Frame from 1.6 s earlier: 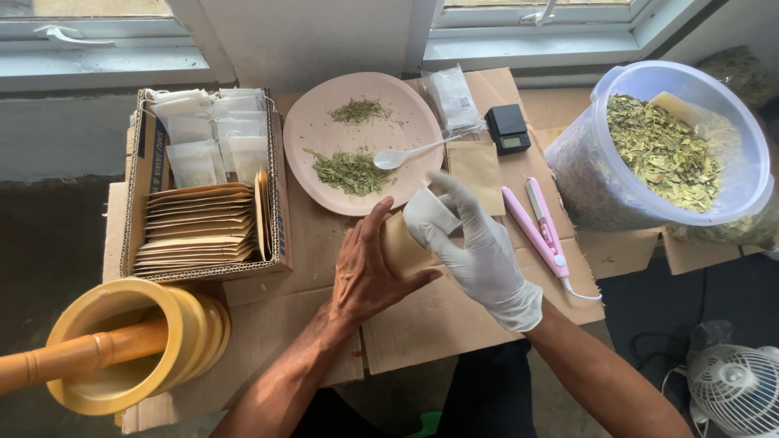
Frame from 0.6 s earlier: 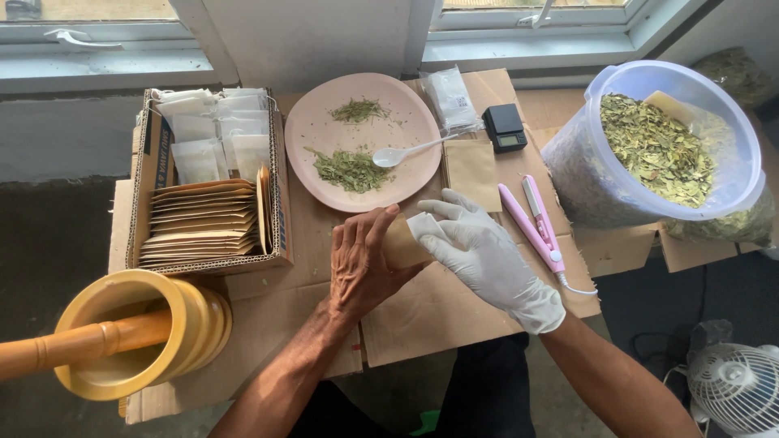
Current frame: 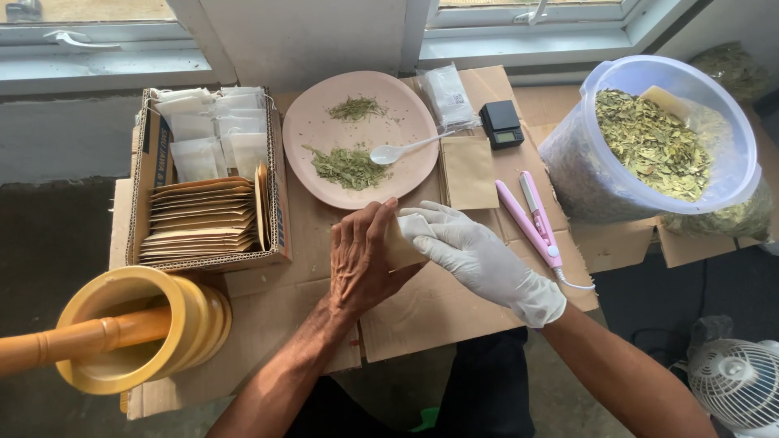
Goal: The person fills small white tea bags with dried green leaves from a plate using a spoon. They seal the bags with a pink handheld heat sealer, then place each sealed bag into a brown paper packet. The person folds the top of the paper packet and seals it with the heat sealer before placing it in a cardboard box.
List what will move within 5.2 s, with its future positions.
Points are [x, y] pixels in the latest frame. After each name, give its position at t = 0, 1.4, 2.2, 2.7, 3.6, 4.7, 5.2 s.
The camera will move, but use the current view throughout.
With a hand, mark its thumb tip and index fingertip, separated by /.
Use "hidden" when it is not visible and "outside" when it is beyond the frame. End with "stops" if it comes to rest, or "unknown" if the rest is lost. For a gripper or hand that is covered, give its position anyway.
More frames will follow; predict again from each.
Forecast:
brown paper packet: [402, 247] [424, 233] [423, 240] [424, 250] [415, 240] [407, 265] [414, 291]
left hand: [425, 261]/[394, 200] [390, 227]/[389, 213] [407, 238]/[411, 228] [415, 254]/[419, 237] [393, 238]/[406, 248] [414, 247]/[409, 260] [442, 259]/[429, 274]
right hand: [411, 243]/[397, 228] [435, 260]/[433, 202] [411, 263]/[426, 212] [418, 288]/[418, 227] [427, 261]/[419, 237] [429, 250]/[432, 252] [426, 257]/[432, 244]

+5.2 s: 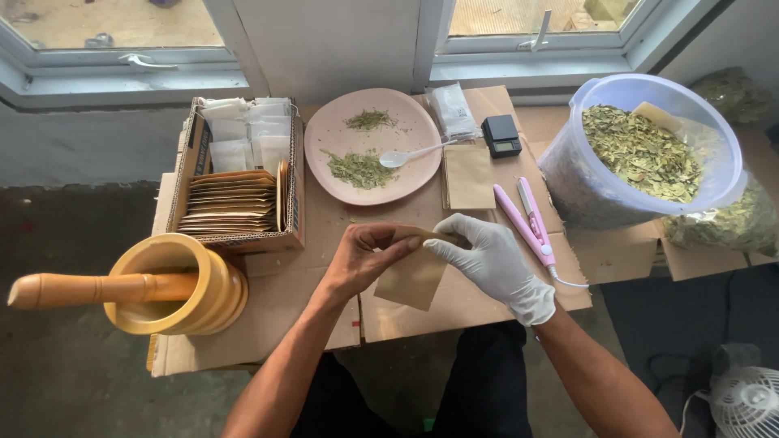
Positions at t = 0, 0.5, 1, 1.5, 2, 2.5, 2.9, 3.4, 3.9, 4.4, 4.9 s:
brown paper packet: [411, 271] [415, 274] [380, 253] [374, 244] [394, 256] [406, 264] [407, 266] [407, 265] [405, 267] [406, 275] [395, 259]
pink handheld heat sealer: [527, 224] [527, 224] [532, 228] [542, 215] [463, 246] [432, 247] [432, 246] [433, 245] [431, 244] [430, 249] [539, 199]
left hand: [434, 238]/[423, 253] [414, 237]/[417, 245] [362, 232]/[369, 230] [355, 226]/[359, 218] [375, 242]/[344, 199] [387, 247]/[349, 200] [386, 249]/[350, 202] [408, 263]/[398, 277] [413, 265]/[402, 276] [403, 262]/[391, 279] [386, 238]/[391, 252]
right hand: [425, 244]/[431, 234] [426, 245]/[429, 246] [525, 203]/[548, 185] [532, 230]/[553, 212] [445, 273]/[452, 225] [422, 263]/[428, 240] [422, 259]/[426, 245] [426, 254]/[428, 245] [429, 259]/[431, 238] [425, 264]/[426, 243] [531, 215]/[559, 183]

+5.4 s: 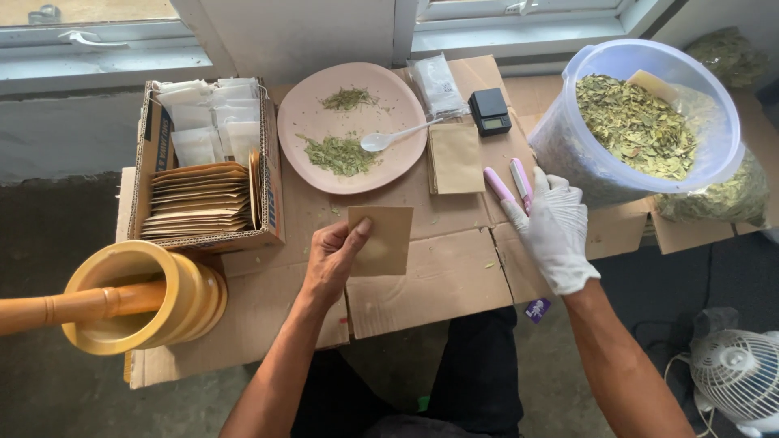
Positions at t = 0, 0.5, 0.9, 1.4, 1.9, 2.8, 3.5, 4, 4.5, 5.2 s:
brown paper packet: [380, 241] [407, 250] [413, 255] [413, 257] [414, 257] [405, 240] [424, 252] [424, 255] stops
pink handheld heat sealer: [515, 198] [526, 207] [526, 207] [526, 207] [526, 207] [533, 185] [460, 238] [456, 235] [450, 236] [443, 241]
left hand: [365, 225]/[372, 242] [409, 231]/[405, 242] [410, 229]/[408, 236] [400, 224]/[401, 227] [404, 211]/[413, 216] [379, 233]/[382, 207] [403, 243]/[367, 184] [404, 244]/[375, 186] [429, 250]/[422, 213] [425, 250]/[423, 228]
right hand: [505, 203]/[539, 169] [407, 239]/[418, 234] [406, 245]/[417, 235] [421, 221]/[431, 239] [418, 228]/[423, 231] [525, 202]/[542, 181] [445, 257]/[449, 224] [445, 250]/[445, 230] [444, 253]/[445, 232] [439, 257]/[441, 233]

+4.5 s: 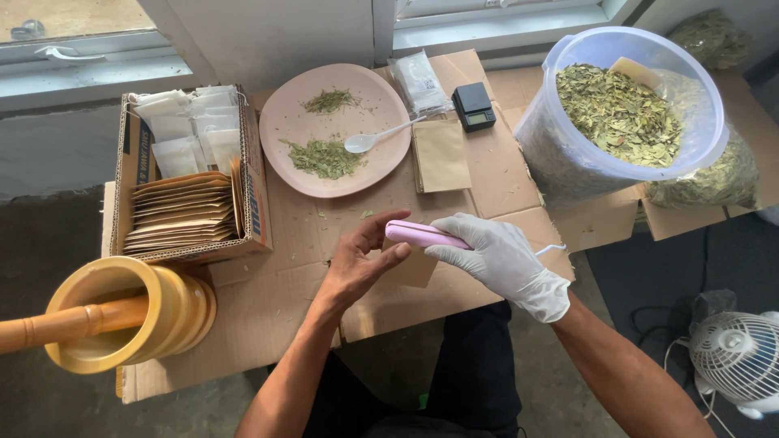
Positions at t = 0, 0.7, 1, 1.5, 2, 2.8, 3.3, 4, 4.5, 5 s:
brown paper packet: [408, 259] [404, 259] [402, 259] [399, 258] [394, 260] [394, 259] [393, 260] [389, 258] stops
pink handheld heat sealer: [432, 236] [425, 241] [424, 239] [424, 235] [419, 233] [419, 231] [418, 231] [412, 229] stops
left hand: [413, 251]/[406, 213] [408, 250]/[406, 228] [406, 247]/[404, 227] [404, 241]/[403, 224] [401, 239]/[398, 225] [399, 236]/[399, 222] [398, 235]/[398, 224] [393, 235]/[393, 224] stops
right hand: [429, 253]/[430, 231] [424, 257]/[426, 232] [424, 254]/[424, 228] [422, 251]/[422, 228] [416, 249]/[416, 229] [414, 249]/[416, 229] [412, 248]/[415, 228] [410, 244]/[411, 226] stops

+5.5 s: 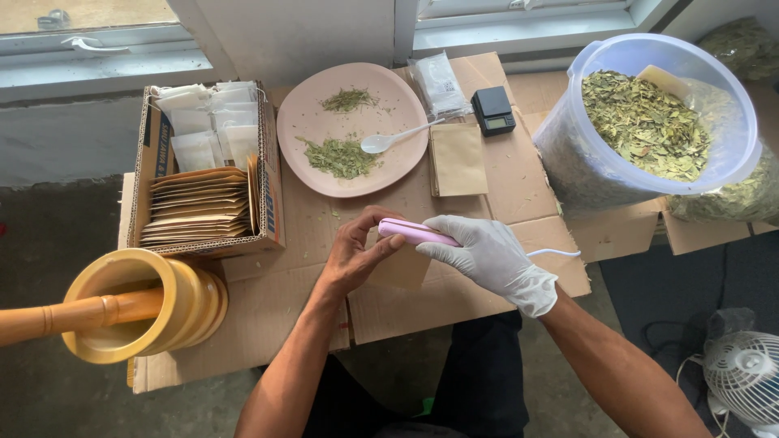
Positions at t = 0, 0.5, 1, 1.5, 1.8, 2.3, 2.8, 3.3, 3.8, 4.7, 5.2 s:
brown paper packet: [399, 260] [400, 261] [407, 260] [413, 263] [393, 246] [237, 196] [218, 176] [242, 186] [253, 188] [242, 200] [242, 200]
pink handheld heat sealer: [425, 234] [425, 234] [436, 233] [446, 238] [479, 214] [546, 198] [538, 203] [535, 206] [534, 203] [538, 215] [538, 215]
left hand: [403, 239]/[402, 228] [403, 239]/[402, 228] [405, 245]/[404, 217] [394, 254]/[400, 241] [364, 247]/[366, 240] [211, 189]/[217, 190] [190, 163]/[195, 173] [238, 180]/[232, 171] [253, 182]/[249, 177] [372, 254]/[383, 243] [319, 221]/[332, 204]
right hand: [418, 249]/[422, 231] [420, 250]/[422, 231] [425, 248]/[428, 229] [436, 252]/[436, 232] [463, 232]/[467, 195] [529, 207]/[558, 218] [521, 210]/[547, 204] [511, 213]/[548, 176] [511, 213]/[547, 176] [467, 201]/[463, 167] [379, 249]/[372, 233]

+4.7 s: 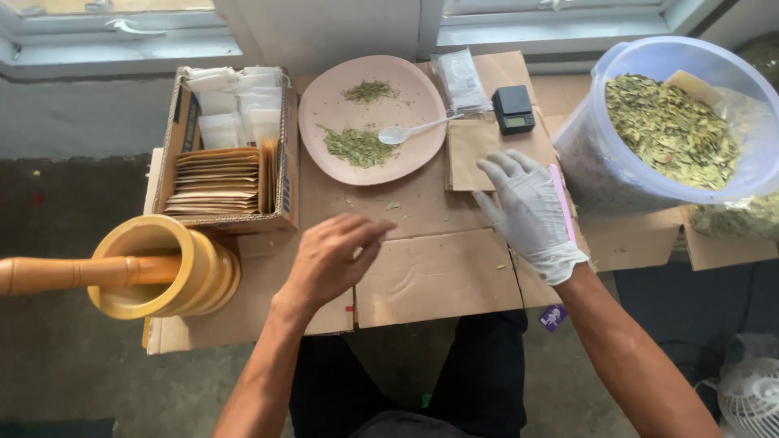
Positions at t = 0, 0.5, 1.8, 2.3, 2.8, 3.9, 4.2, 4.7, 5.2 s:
small white tea bag: [264, 127] [264, 127] [260, 125] [260, 116] [256, 104] [425, 228] [437, 238] [449, 238] [441, 243]
left hand: [381, 238]/[393, 227] [333, 202]/[346, 187] [246, 111]/[247, 108] [236, 96]/[251, 103] [229, 84]/[247, 65] [400, 221]/[408, 215] [378, 223]/[380, 220] [431, 281]/[414, 224] [434, 258]/[403, 199]
right hand: [480, 195]/[478, 161] [389, 236]/[384, 220] [395, 232]/[388, 226] [395, 232]/[389, 227] [395, 232]/[389, 227] [425, 210]/[421, 211] [440, 216]/[438, 217] [452, 211]/[453, 210] [446, 214]/[444, 219]

